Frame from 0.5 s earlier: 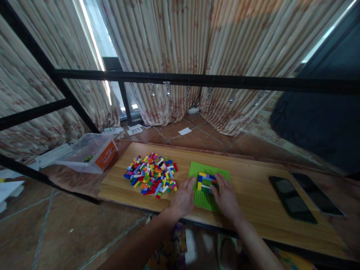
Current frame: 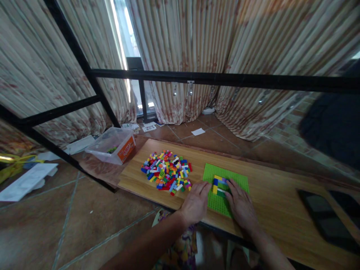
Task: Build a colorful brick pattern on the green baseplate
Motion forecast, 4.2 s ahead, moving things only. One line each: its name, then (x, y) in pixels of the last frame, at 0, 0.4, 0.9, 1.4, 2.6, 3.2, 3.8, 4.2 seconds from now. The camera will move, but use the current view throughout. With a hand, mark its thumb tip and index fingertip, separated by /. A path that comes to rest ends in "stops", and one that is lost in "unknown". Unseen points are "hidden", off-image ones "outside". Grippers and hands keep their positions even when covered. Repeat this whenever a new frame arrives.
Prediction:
small purple brick: hidden hidden hidden hidden (168, 188) (172, 205) (168, 187) (170, 192)
left hand: (205, 199)/(212, 186) (178, 207)/(184, 197) (162, 194)/(165, 184) (157, 194)/(160, 185) (166, 189)/(169, 190) (174, 202)/(173, 211) (169, 187)/(169, 189) (172, 191)/(172, 193)
right hand: (226, 193)/(226, 182) (223, 191)/(222, 181) (174, 189)/(175, 180) (175, 185)/(176, 176) (173, 189)/(172, 185) (173, 204)/(173, 206) (178, 186)/(175, 185) (172, 189)/(171, 193)

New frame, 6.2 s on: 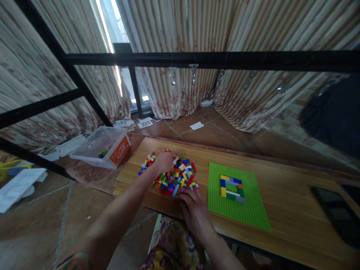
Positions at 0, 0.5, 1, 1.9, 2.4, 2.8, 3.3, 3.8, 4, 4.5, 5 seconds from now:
long thin yellow brick: hidden hidden hidden hidden hidden (179, 173) (214, 189) (241, 198) (242, 189) (237, 187) (240, 187)
left hand: (169, 163)/(175, 163) (168, 160)/(173, 161) (162, 171)/(164, 172) (166, 168)/(167, 169) (165, 168)/(167, 169) (175, 173)/(176, 174) (211, 191)/(212, 189) (237, 200)/(241, 202) (239, 193)/(243, 194) (234, 191)/(237, 189) (238, 191)/(241, 188)
right hand: (184, 202)/(177, 197) (188, 190)/(183, 190) (187, 171)/(185, 167) (192, 182)/(185, 179) (196, 187)/(189, 186) (200, 187)/(196, 184) (220, 191)/(216, 186) (246, 200)/(241, 196) (247, 190)/(241, 186) (248, 185)/(242, 183) (250, 184)/(244, 183)

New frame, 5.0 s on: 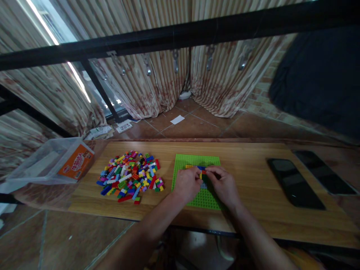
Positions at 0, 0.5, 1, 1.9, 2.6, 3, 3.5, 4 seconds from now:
right hand: (207, 172)/(204, 171) (207, 172)/(204, 173) (206, 174)/(202, 174) (204, 175)/(200, 174) (204, 177)/(198, 175) (204, 181)/(197, 176) (207, 177)/(202, 175) (208, 177)/(203, 177)

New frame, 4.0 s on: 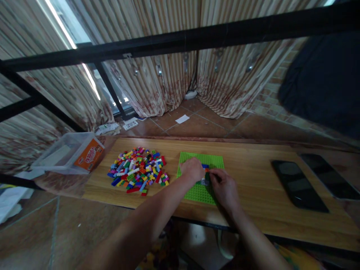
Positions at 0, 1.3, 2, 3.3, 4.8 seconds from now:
left hand: (200, 172)/(201, 172) (143, 200)/(144, 199) (138, 195)/(142, 195) (188, 188)/(191, 182) (194, 172)/(192, 166)
right hand: (212, 174)/(207, 174) (156, 173)/(155, 172) (156, 172)/(157, 173) (191, 194)/(189, 184) (200, 177)/(198, 175)

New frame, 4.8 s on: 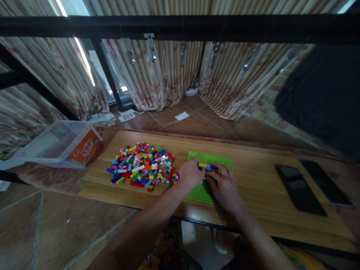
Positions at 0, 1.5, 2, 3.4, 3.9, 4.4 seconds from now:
long dark blue brick: (116, 178) (116, 178) (116, 178) (116, 178) (129, 180) (144, 184)
left hand: (202, 172)/(199, 166) (135, 183)/(136, 177) (106, 166)/(107, 160) (103, 162)/(108, 156) (98, 162)/(106, 157) (100, 160)/(107, 157)
right hand: (209, 178)/(206, 175) (210, 202)/(206, 194) (201, 200)/(199, 194) (116, 247)/(109, 255) (119, 180)/(117, 182) (145, 187)/(142, 181)

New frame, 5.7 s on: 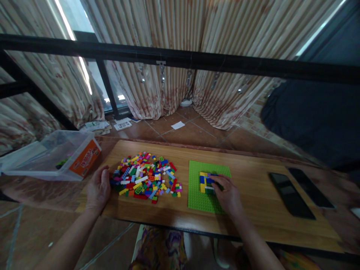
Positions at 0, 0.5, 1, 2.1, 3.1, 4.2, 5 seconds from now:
right hand: (213, 183)/(209, 178) (216, 179)/(219, 174) (214, 179)/(216, 176) (210, 181)/(208, 179) (211, 179)/(210, 183) (208, 175)/(217, 175) (209, 174)/(217, 172)

